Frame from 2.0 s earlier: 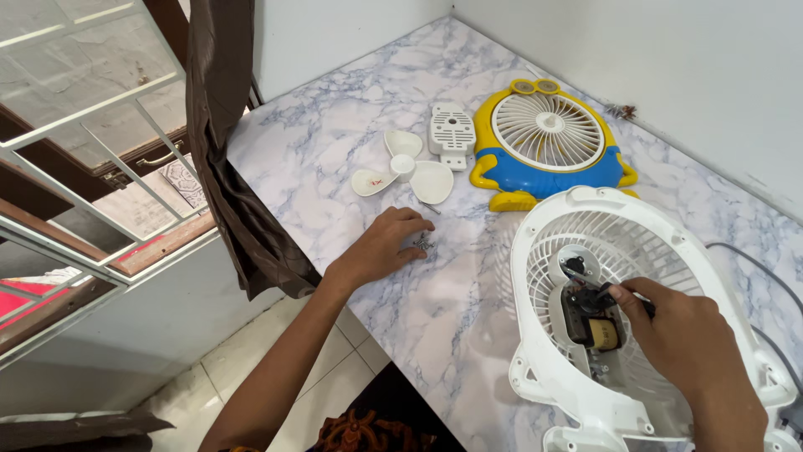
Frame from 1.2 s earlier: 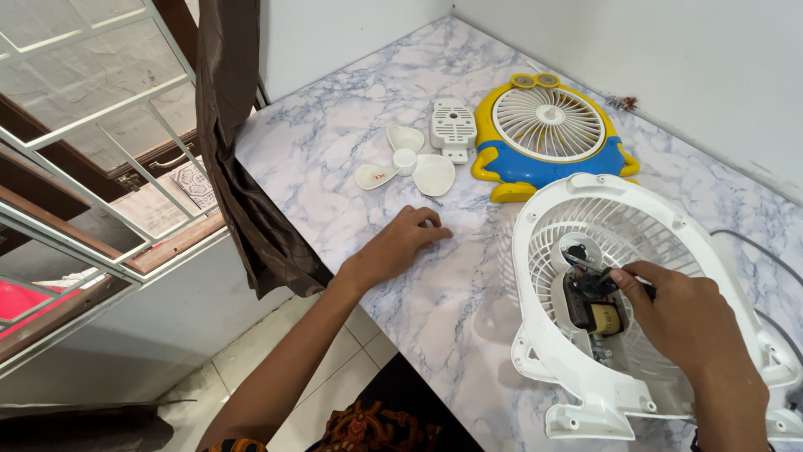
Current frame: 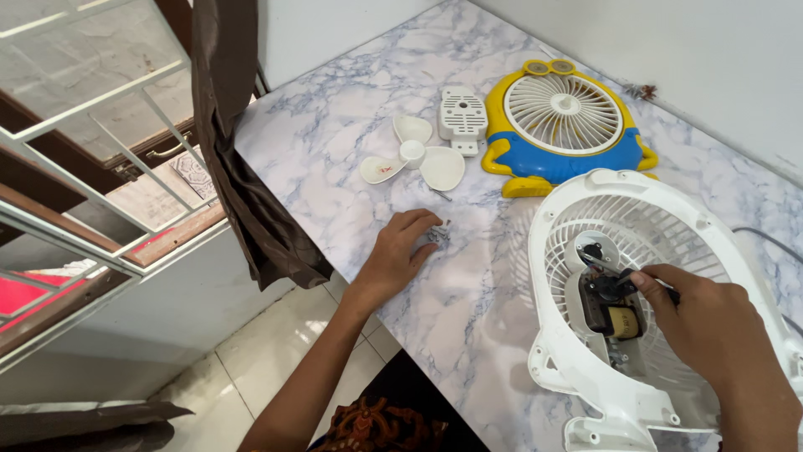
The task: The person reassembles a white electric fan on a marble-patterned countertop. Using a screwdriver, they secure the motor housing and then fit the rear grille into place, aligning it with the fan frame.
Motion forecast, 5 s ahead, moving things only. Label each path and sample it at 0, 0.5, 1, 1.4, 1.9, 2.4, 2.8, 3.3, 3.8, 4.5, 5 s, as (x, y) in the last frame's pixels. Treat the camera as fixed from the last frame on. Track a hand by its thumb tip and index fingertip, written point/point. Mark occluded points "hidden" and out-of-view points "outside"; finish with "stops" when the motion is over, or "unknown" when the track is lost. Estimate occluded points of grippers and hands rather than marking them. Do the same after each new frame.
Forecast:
black-handled screwdriver: (637, 279) (640, 275) (649, 272) (650, 271) (654, 274) (656, 266) (657, 266) (659, 272) (657, 272) (655, 271) (657, 280)
left hand: (436, 252)/(439, 225) (449, 245)/(447, 227) (449, 241)/(450, 232) (453, 241)/(446, 233) (451, 240)/(443, 231) (455, 240)/(444, 231) (455, 239)/(445, 229) (455, 238)/(449, 231) (456, 234)/(447, 229) (455, 234)/(447, 227) (452, 251)/(455, 242)
right hand: (641, 282)/(651, 279) (640, 275)/(649, 272) (652, 275)/(663, 273) (653, 272)/(658, 266) (653, 273)/(664, 269) (659, 268)/(667, 265) (661, 268)/(667, 264) (661, 273)/(669, 271) (659, 271)/(666, 269) (657, 272)/(663, 270) (655, 282)/(664, 280)

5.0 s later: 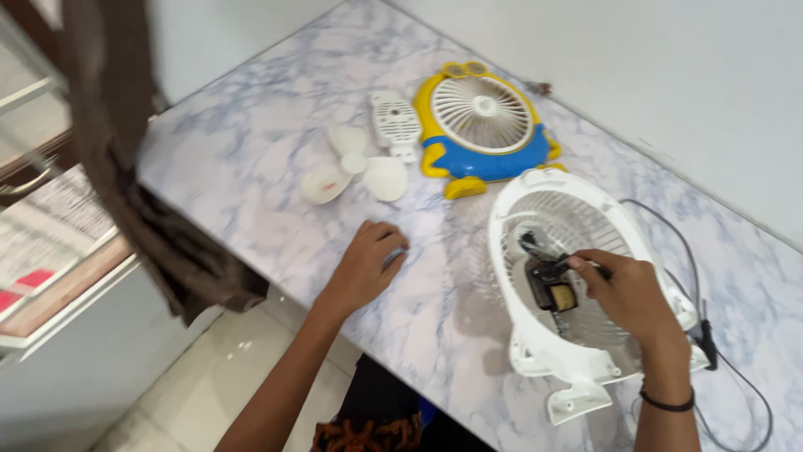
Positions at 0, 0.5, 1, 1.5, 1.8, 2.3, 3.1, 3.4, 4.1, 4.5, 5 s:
black-handled screwdriver: (572, 261) (566, 263) (565, 266) (571, 277) (563, 283) (568, 286) (572, 285) (579, 281) (618, 245) (611, 245) (610, 249)
left hand: (403, 257)/(405, 249) (404, 260)/(406, 248) (404, 265)/(406, 253) (406, 278)/(409, 270) (404, 273)/(409, 268) (408, 275)/(412, 270) (405, 268)/(410, 261) (401, 263)/(406, 255) (407, 255)/(415, 248) (431, 250)/(436, 240) (541, 220)/(552, 205)
right hand: (572, 263)/(577, 260) (564, 264)/(564, 259) (570, 266)/(572, 264) (568, 277)/(573, 267) (565, 293)/(572, 282) (571, 297)/(576, 284) (577, 298)/(580, 282) (582, 295)/(590, 281) (617, 250)/(635, 245) (612, 246)/(627, 245) (609, 252)/(618, 246)

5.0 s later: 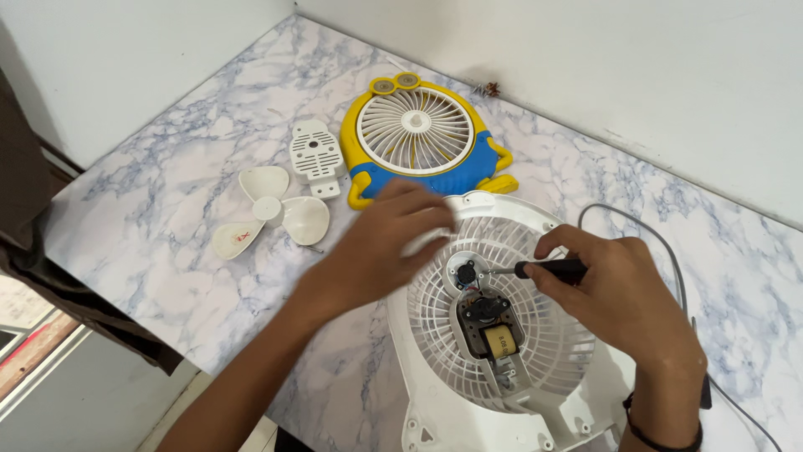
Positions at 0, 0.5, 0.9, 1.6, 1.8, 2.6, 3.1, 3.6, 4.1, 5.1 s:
white fan housing with rear grille and motor: (504, 320) (485, 321) (482, 319) (495, 316) (495, 316) (494, 316) (494, 316) (493, 316) (490, 319) (482, 343)
black-handled screwdriver: (532, 269) (558, 286) (578, 287) (554, 292) (546, 292) (540, 290) (539, 288) (542, 287) (527, 285) (496, 292)
left hand: (440, 246)/(446, 229) (450, 230)/(444, 197) (450, 229)/(444, 195) (472, 277)/(490, 262) (460, 308)/(475, 294) (461, 315)/(491, 302) (459, 313)/(497, 301) (458, 307)/(499, 298) (454, 315)/(495, 301) (436, 245)/(460, 199)
right hand: (529, 273)/(543, 264) (561, 286)/(572, 268) (588, 294)/(604, 275) (555, 294)/(577, 287) (545, 291)/(565, 287) (538, 290)/(560, 287) (537, 287)/(561, 287) (540, 284)/(565, 282) (507, 281)/(544, 280) (495, 295)/(507, 297)

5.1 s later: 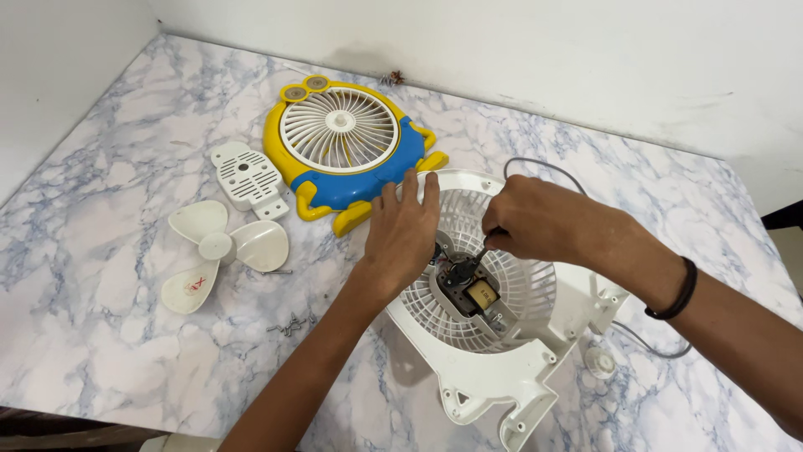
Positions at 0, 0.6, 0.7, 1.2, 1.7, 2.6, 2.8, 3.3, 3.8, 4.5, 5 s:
white fan housing with rear grille and motor: (492, 291) (495, 287) (493, 287) (491, 282) (490, 288) (487, 279) (486, 280) (484, 284) (476, 288) (475, 290) (474, 282)
black-handled screwdriver: (491, 242) (496, 234) (499, 230) (499, 236) (501, 238) (492, 250) (491, 252) (485, 258) hidden hidden hidden
left hand: (418, 222)/(428, 173) (420, 219)/(432, 169) (419, 219)/(432, 170) (419, 220)/(433, 170) (419, 221)/(433, 173) (421, 198)/(434, 172) (421, 198)/(435, 172) (422, 202)/(435, 174) (410, 180)/(416, 162) (411, 184)/(413, 164) (419, 187)/(418, 168)
right hand: (493, 245)/(501, 244) (493, 232)/(502, 220) (503, 239)/(499, 224) (507, 248)/(523, 242) (500, 246)/(533, 241) (495, 266)/(480, 253) (494, 267)/(479, 254) (494, 268)/(482, 259) (479, 267)/(484, 268) (484, 272)/(485, 266) (475, 275)/(500, 268)

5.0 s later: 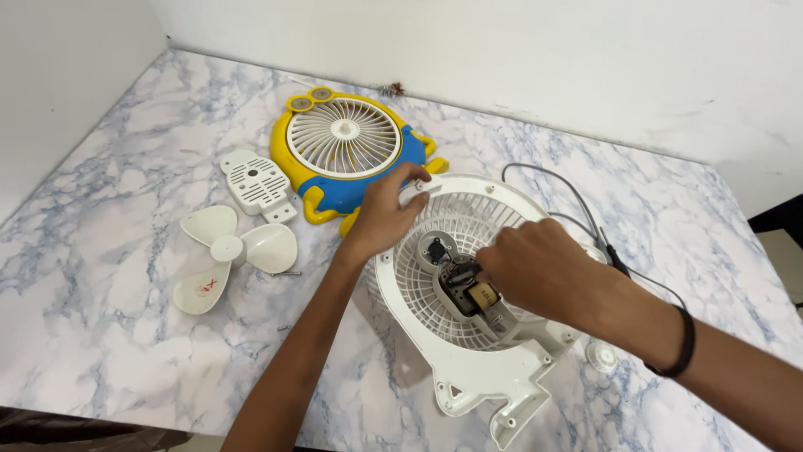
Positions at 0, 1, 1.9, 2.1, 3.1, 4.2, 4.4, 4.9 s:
white fan housing with rear grille and motor: (479, 286) (485, 281) (478, 283) (478, 281) (482, 280) (473, 275) (479, 277) (493, 277)
black-handled screwdriver: hidden (567, 206) (558, 224) (560, 224) (559, 223) (557, 224) (563, 231) (567, 239)
left hand: (425, 196)/(425, 177) (456, 268)/(461, 264) (457, 270)/(464, 268) (461, 265)/(461, 262) (489, 270)/(456, 264) (460, 256)/(459, 259) (482, 259)/(464, 256) (487, 270)/(484, 261)
right hand: (481, 278)/(505, 271) (582, 200)/(548, 218) (570, 221)/(560, 245) (572, 222)/(561, 246) (571, 223)/(563, 245) (570, 227)/(563, 242) (575, 230)/(568, 244) (572, 244)/(581, 246)

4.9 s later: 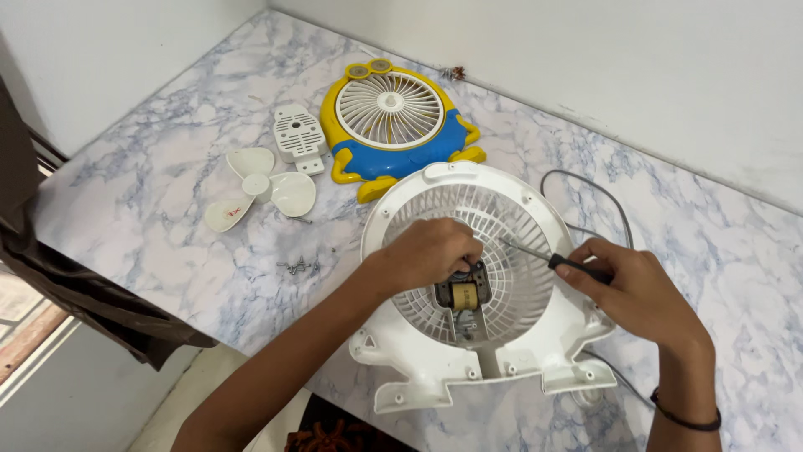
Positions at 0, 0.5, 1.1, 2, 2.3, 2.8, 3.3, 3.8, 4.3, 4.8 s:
white fan housing with rear grille and motor: (470, 279) (479, 281) (499, 272) (498, 273) (500, 273) (505, 275) (512, 279) (517, 285) (514, 289) (516, 294)
black-handled screwdriver: (558, 262) (567, 287) (609, 265) (549, 262) (548, 263) (535, 255) (542, 250) (554, 263) (552, 269) (544, 261)
left hand: (467, 270)/(466, 260) (475, 265)/(477, 258) (491, 254)/(504, 253) (492, 251)/(497, 255) (496, 259)/(494, 253) (495, 261)/(501, 256) (507, 193)/(523, 168) (504, 211)/(519, 174) (504, 218)/(517, 183) (505, 219)/(519, 183)
right hand: (560, 268)/(573, 274) (569, 299)/(577, 296) (617, 278)/(628, 262) (555, 271)/(551, 249) (551, 272)/(549, 252) (533, 261)/(532, 248) (554, 251)/(559, 252) (587, 269)/(583, 277) (546, 257)/(575, 281) (561, 260)/(563, 261)

